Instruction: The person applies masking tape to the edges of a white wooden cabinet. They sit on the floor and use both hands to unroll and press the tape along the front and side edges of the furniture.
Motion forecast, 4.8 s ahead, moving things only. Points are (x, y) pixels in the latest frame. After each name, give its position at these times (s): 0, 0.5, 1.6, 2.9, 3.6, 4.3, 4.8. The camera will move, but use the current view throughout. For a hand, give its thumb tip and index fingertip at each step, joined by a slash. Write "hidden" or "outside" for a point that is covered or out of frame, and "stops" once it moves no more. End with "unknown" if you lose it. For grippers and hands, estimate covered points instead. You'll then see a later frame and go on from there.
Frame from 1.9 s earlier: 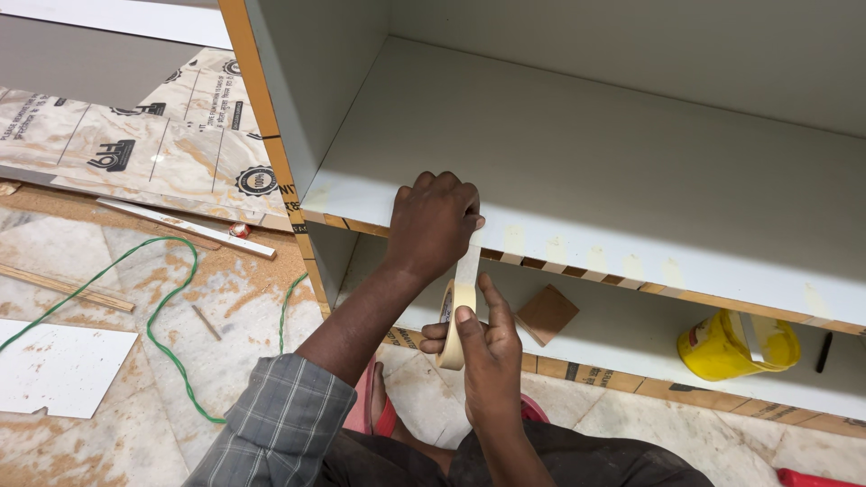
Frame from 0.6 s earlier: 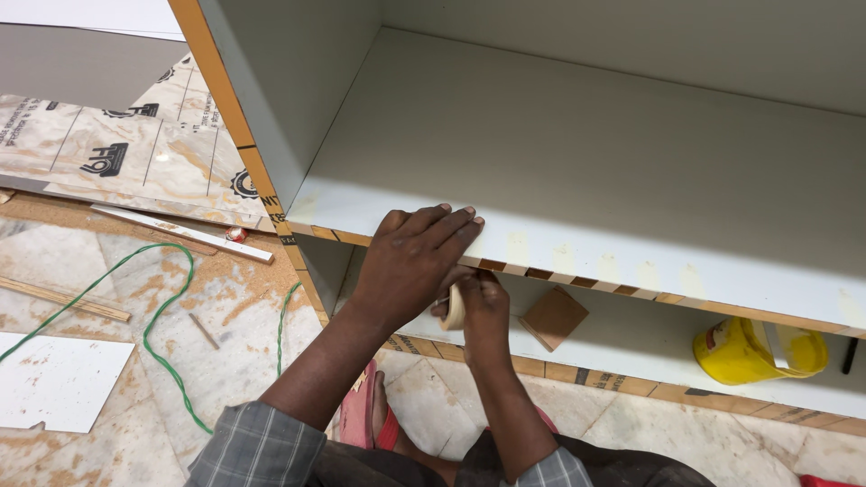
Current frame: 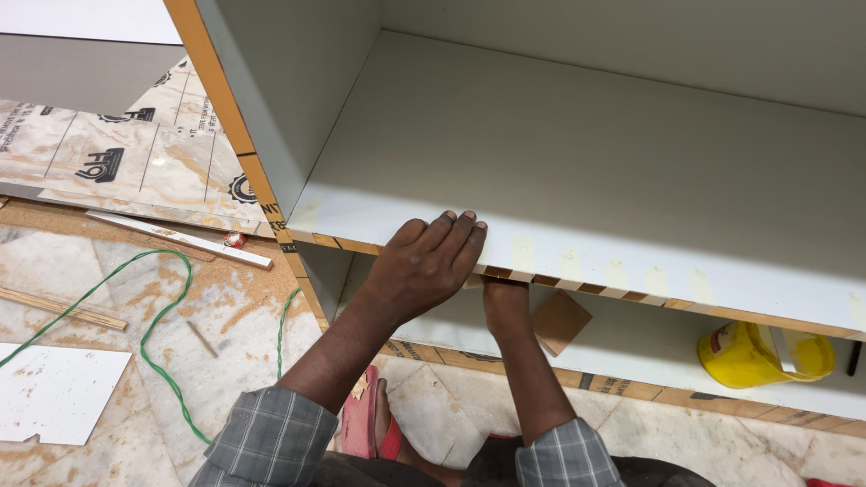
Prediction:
roll of cream masking tape: (472, 281) (455, 296) (439, 372) (417, 333) (421, 325) (441, 286) (448, 274)
left hand: (466, 247)/(472, 225) (476, 243)/(469, 236) (438, 322)/(426, 321) (447, 231)/(436, 151) (443, 274)/(448, 231) (432, 245)/(442, 219) (430, 243)/(435, 221)
right hand: (483, 266)/(482, 256) (489, 239)/(471, 239) (443, 365)/(474, 311) (427, 305)/(438, 273) (440, 285)/(424, 282) (451, 258)/(456, 245) (460, 258)/(463, 248)

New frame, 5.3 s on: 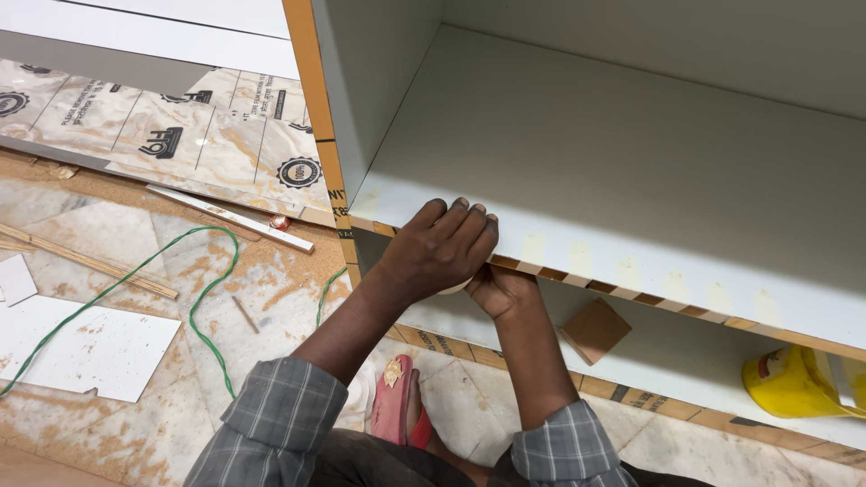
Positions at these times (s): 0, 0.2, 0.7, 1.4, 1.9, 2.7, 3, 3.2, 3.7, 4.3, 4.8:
roll of cream masking tape: (456, 285) (466, 291) (503, 389) (475, 403) (475, 408) (474, 409) (473, 410) (476, 413) (467, 401) (447, 394) (445, 391)
left hand: (482, 231)/(480, 221) (484, 233)/(477, 232) (478, 265)/(478, 248) (490, 260)/(484, 253) (489, 262)/(486, 254) (488, 257)/(484, 247) (491, 253)/(484, 245) (483, 229)/(481, 210) (420, 360)/(414, 370) (406, 349)/(409, 364) (380, 355)/(385, 314)
right hand: (492, 219)/(477, 222) (506, 252)/(493, 247) (507, 361)/(512, 342) (475, 383)/(475, 366) (474, 386)/(474, 370) (473, 389)/(473, 374) (472, 389)/(471, 372) (476, 391)/(474, 375) (458, 400)/(468, 360) (436, 400)/(452, 353) (433, 395)/(449, 348)

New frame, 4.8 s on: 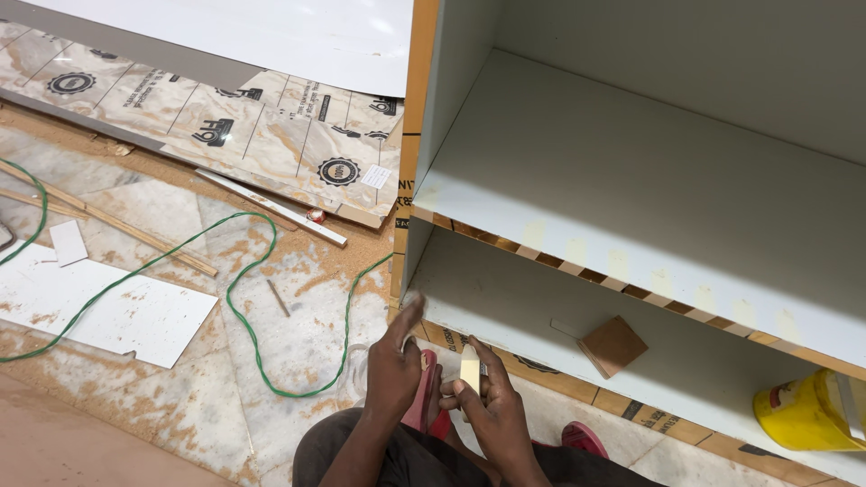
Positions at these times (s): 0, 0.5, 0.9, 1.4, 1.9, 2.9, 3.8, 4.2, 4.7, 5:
roll of cream masking tape: (470, 380) (460, 374) (454, 373) (435, 348) (429, 333) (427, 330) (433, 326) (435, 326) (447, 288) (457, 264)
left hand: (413, 340)/(420, 301) (424, 332)/(426, 313) (456, 352)/(451, 344) (481, 204)/(469, 202) (470, 195)/(465, 192) (471, 199)/(477, 156) (451, 235)/(456, 209) (442, 221)/(444, 215) stops
right hand: (459, 383)/(473, 340) (450, 379)/(466, 331) (446, 380)/(471, 331) (442, 315)/(439, 301) (442, 280)/(433, 289) (444, 277)/(430, 284) (448, 274)/(434, 287) (451, 277)/(438, 292) (459, 248)/(445, 257) (470, 246)/(468, 242)

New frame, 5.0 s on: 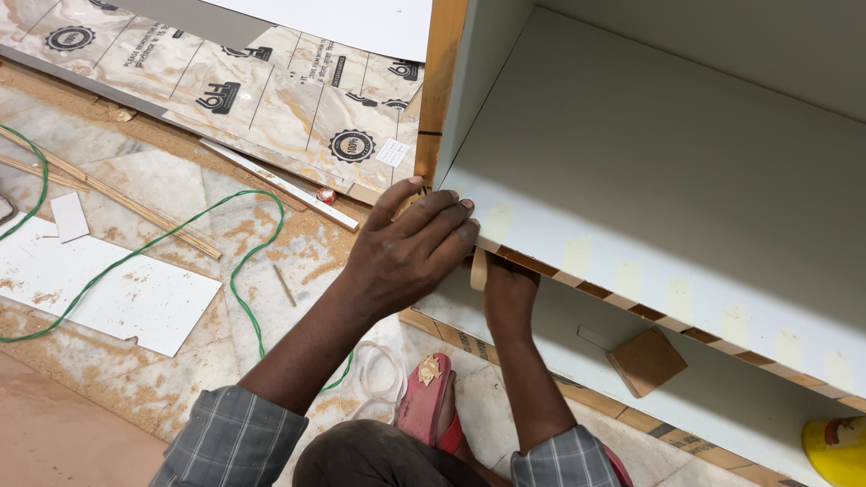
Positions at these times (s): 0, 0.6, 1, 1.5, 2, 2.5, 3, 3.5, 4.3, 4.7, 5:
roll of cream masking tape: (479, 269) (480, 259) (473, 271) (504, 382) (488, 408) (483, 396) (471, 379) (452, 430) (474, 357) (475, 343) (476, 340)
left hand: (467, 239)/(466, 224) (473, 221)/(472, 205) (479, 222)/(470, 220) (487, 225)/(492, 221) (492, 411)/(480, 375) (513, 293)/(501, 287) (528, 258)/(517, 250) (483, 317)/(490, 286) (532, 233)/(521, 225) (529, 229)/(519, 218) (530, 235)/(530, 194)
right hand: (494, 250)/(493, 243) (498, 251)/(499, 244) (521, 217)/(512, 216) (524, 358)/(517, 344) (481, 420)/(498, 357) (501, 380)/(506, 332) (494, 366)/(489, 316) (459, 424)/(469, 362) (494, 346)/(498, 292) (500, 325)/(506, 282) (500, 324)/(505, 280)

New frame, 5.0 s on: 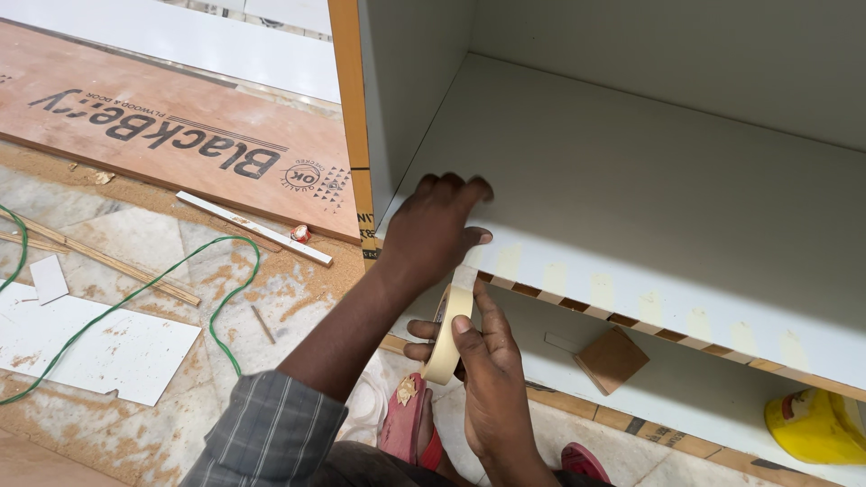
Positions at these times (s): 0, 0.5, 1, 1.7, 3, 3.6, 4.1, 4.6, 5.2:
roll of cream masking tape: (447, 335) (452, 337) (451, 343) (441, 342) hidden (470, 285) (461, 293) (545, 426) (545, 464)
left hand: (487, 238)/(483, 202) (469, 222)/(490, 198) (457, 277)/(466, 246) (449, 266)/(452, 253) (452, 264)/(459, 246) (465, 248)/(468, 228) (468, 241)/(460, 241) (470, 264)/(483, 235) (395, 263)/(409, 235)
right hand: (464, 317)/(470, 281) (461, 316)/(469, 285) (481, 292)/(462, 300) (478, 292)/(460, 300) (488, 272)/(481, 265) (488, 270)/(490, 263) (499, 252)/(486, 253) (561, 397)/(561, 383) (555, 439)/(553, 419)

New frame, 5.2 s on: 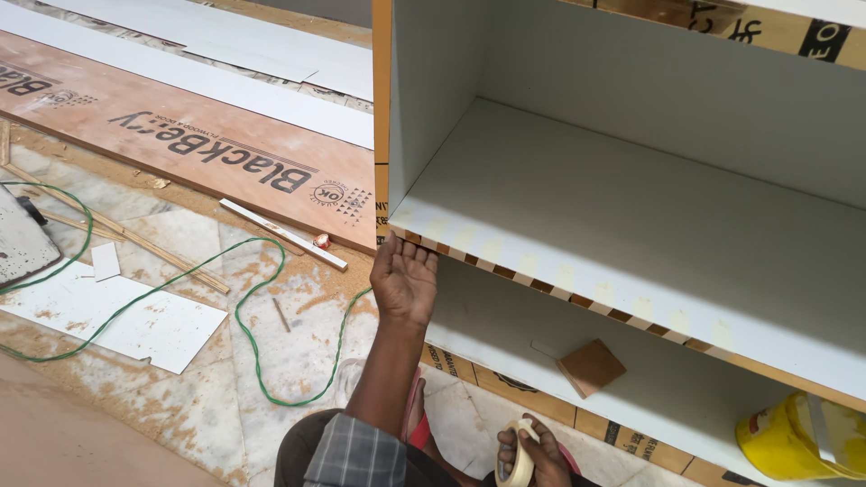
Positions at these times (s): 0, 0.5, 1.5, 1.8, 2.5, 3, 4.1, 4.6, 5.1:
roll of cream masking tape: (514, 456) (515, 453) (635, 433) (786, 468) outside outside outside outside (742, 464)
left hand: (389, 237)/(404, 221) (462, 253)/(423, 214) (641, 451)/(619, 382) (768, 454)/(719, 387) outside outside outside outside outside/(714, 422)
right hand: (524, 432)/(526, 417) (516, 430)/(520, 414) outside/(670, 409) outside/(810, 447) outside outside outside outside outside

